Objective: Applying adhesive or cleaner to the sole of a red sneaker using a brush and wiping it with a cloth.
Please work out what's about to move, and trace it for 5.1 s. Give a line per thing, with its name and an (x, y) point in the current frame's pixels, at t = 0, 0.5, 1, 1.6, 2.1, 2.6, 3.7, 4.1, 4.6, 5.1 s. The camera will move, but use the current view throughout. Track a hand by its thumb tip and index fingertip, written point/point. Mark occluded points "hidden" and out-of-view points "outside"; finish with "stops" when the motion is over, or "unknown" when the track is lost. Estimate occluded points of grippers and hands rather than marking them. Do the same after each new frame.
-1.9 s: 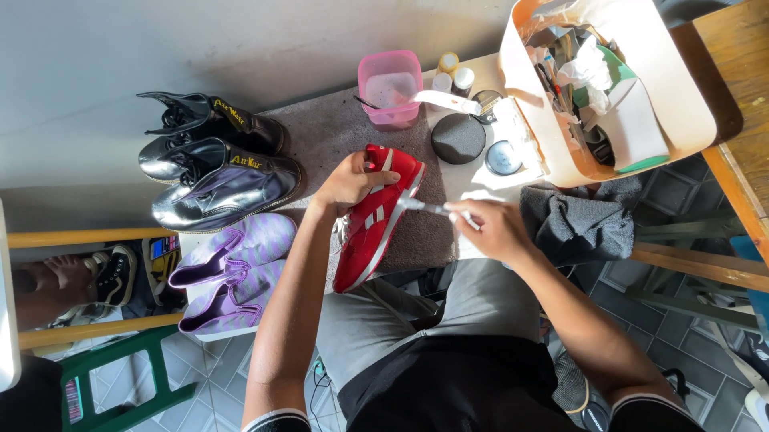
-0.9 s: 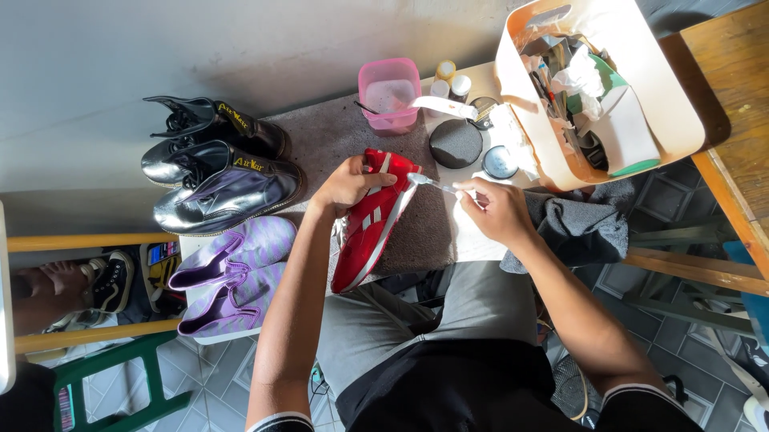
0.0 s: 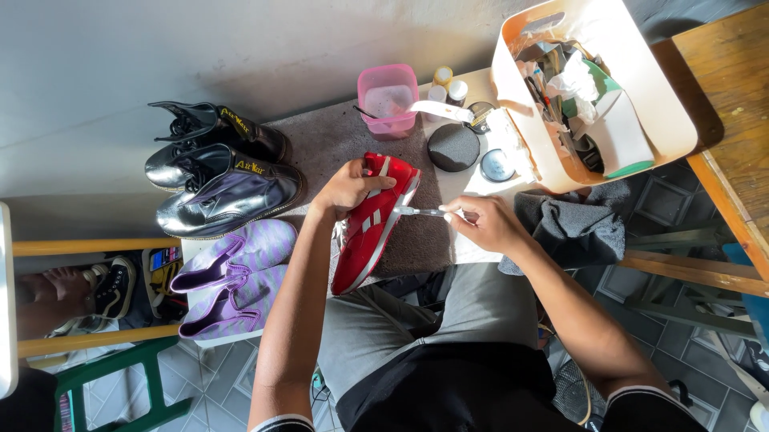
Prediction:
white and grey toothbrush: (433, 212) (436, 201) (442, 193) (438, 206) (420, 245) (405, 278) (400, 286) (400, 282) (422, 235) (433, 207)
right hand: (449, 215)/(441, 213) (456, 204)/(444, 200) (460, 199)/(450, 196) (456, 209)/(446, 205) (436, 251)/(429, 249) (423, 283)/(415, 278) (419, 295)/(410, 287) (417, 289)/(407, 281) (435, 238)/(431, 237) (447, 207)/(442, 207)

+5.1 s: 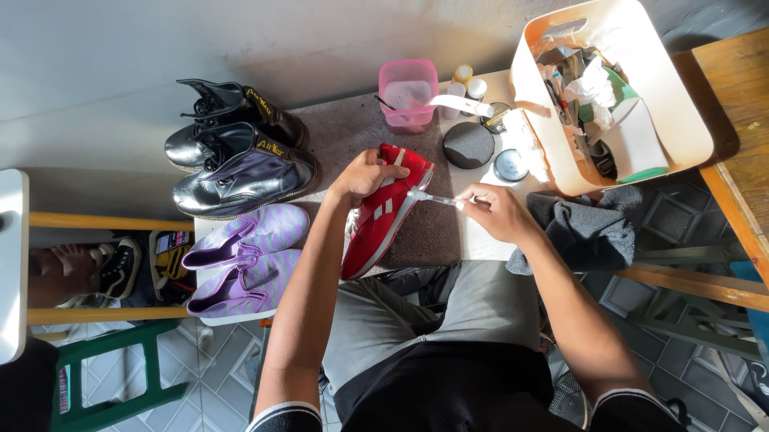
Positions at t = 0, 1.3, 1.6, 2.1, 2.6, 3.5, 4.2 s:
red sneaker with white stripes: (384, 210) (384, 211) (379, 213) (379, 237) (421, 255) (396, 264) (398, 262)
white and grey toothbrush: (446, 200) (459, 183) (458, 150) hidden hidden hidden hidden
grey cloth: (579, 232) (579, 232) (579, 232) (579, 232) (579, 232) (585, 245) (702, 420)
left hand: (411, 175)/(403, 167) (412, 177)/(405, 168) (396, 175)/(389, 164) (365, 249)/(367, 224) (386, 267)/(388, 226) (395, 294)/(374, 236) (409, 276)/(380, 243)
right hand: (460, 201)/(455, 201) (476, 188)/(472, 192) (485, 170)/(476, 156) (529, 140)/(526, 117) (645, 278)/(652, 274) (634, 271)/(633, 269) outside

